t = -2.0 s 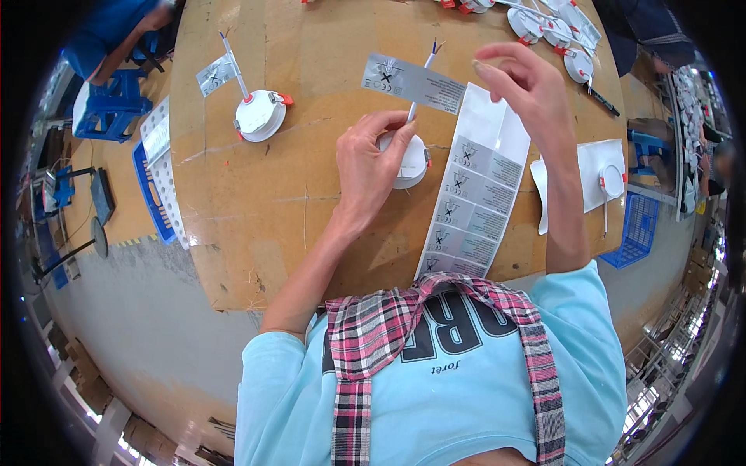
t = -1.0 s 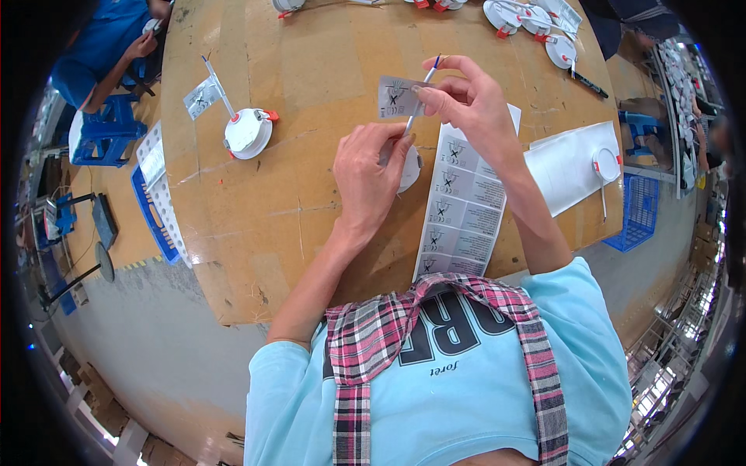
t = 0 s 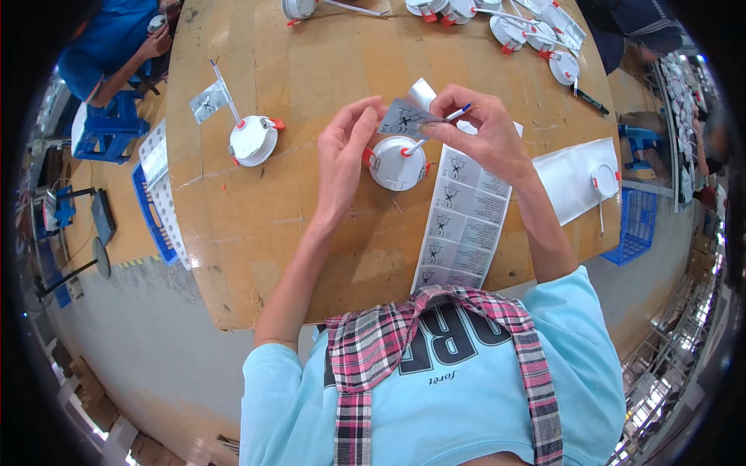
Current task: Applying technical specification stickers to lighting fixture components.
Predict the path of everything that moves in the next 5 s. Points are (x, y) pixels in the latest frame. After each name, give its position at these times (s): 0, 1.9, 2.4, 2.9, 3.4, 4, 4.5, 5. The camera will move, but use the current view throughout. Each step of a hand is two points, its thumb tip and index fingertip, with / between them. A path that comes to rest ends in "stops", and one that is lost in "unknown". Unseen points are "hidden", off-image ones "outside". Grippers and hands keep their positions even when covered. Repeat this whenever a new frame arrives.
silver specification sticker: (408, 115) (397, 109) (377, 108) (364, 112) (396, 171) (435, 74) (366, 81) (295, 22)
white round downlight with red clips: (397, 163) (396, 168) (401, 168) (388, 192) (327, 171) (351, 165) (370, 162) (404, 171)
left hand: (368, 109)/(378, 100) (385, 106)/(388, 100) (324, 115)/(332, 92) (390, 155)/(393, 157) (333, 132)/(333, 133) (342, 133)/(333, 113) (393, 162)/(370, 128) (428, 178)/(408, 146)
right hand: (428, 130)/(434, 121) (422, 97)/(412, 91) (407, 90)/(400, 84) (394, 121)/(396, 99) (417, 171)/(431, 164) (447, 85)/(439, 82) (381, 93)/(374, 90) (311, 17)/(296, 17)

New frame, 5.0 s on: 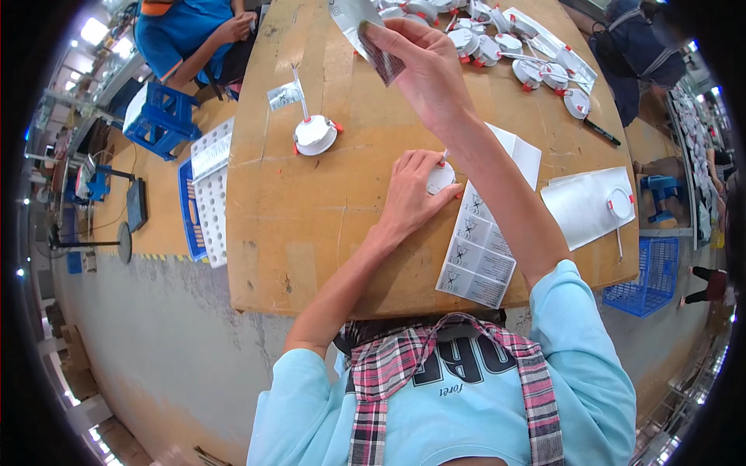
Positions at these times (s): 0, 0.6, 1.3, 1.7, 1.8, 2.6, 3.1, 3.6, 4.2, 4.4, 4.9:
silver specification sticker: (367, 37) (474, 110) (472, 119) (469, 127) (462, 129) (465, 126) (384, 108) (382, 95) (446, 177) (450, 178) (443, 166)
white round downlight with red clips: (436, 177) (428, 170) (439, 134) (501, 114) stops
white round downlight with red clips: (364, 32) (364, 32) (364, 32) (364, 32) (359, 30) (422, 181) (430, 190) (431, 194) (429, 206) stops
left hand: (457, 188)/(441, 160) (432, 147)/(407, 125) (437, 117)/(425, 104) (385, 38)/(357, 15) (366, 34)/(339, 9) (426, 162)/(392, 134) (445, 176)/(429, 150) (441, 185)/(424, 144) (429, 168)/(405, 135) (439, 171)/(433, 168) (429, 153)/(427, 154)
right hand: (383, 29)/(371, 31) (485, 116)/(476, 112) (484, 126)/(480, 121) (484, 134)/(480, 130) (477, 137)/(474, 133) (474, 135)/(467, 129) (396, 115)/(391, 118) (389, 87)/(381, 91) (462, 176)/(462, 168) (466, 180)/(463, 165) (457, 166)/(457, 151)

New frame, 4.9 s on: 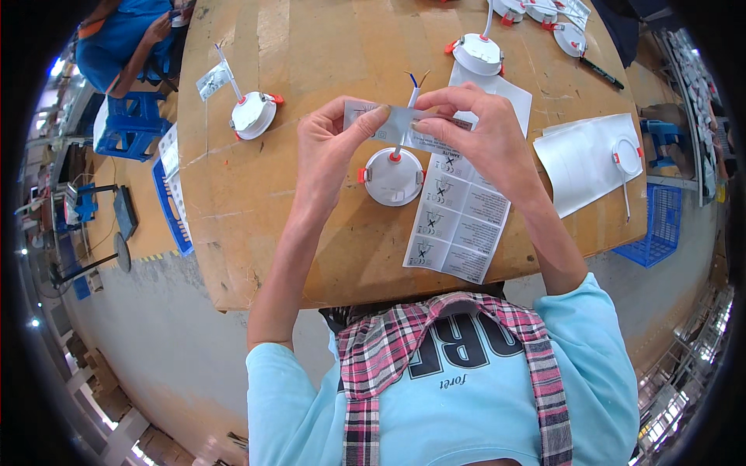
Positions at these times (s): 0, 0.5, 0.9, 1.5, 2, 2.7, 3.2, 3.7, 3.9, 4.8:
silver specification sticker: (404, 127) (404, 123) (411, 147) (438, 73) (361, 56) (413, 161) (387, 146) (375, 115) stops
white round downlight with red clips: (393, 177) (393, 177) (395, 183) (387, 155) (396, 163) (386, 181) stops
left hand: (384, 114)/(384, 115) (379, 110)/(383, 98) (406, 171)/(390, 133) (396, 131)/(394, 121) (412, 154)/(408, 138) (245, 139)/(361, 105) (368, 136)/(367, 135) (359, 108)/(355, 110) stops
right hand: (422, 126)/(422, 106) (423, 117)/(418, 85) (429, 143)/(411, 86) (409, 93)/(410, 63) (356, 90)/(364, 78) (446, 152)/(416, 63) (411, 141)/(394, 99) (398, 108)/(394, 101) (397, 106)/(393, 102) (393, 103)/(391, 100)

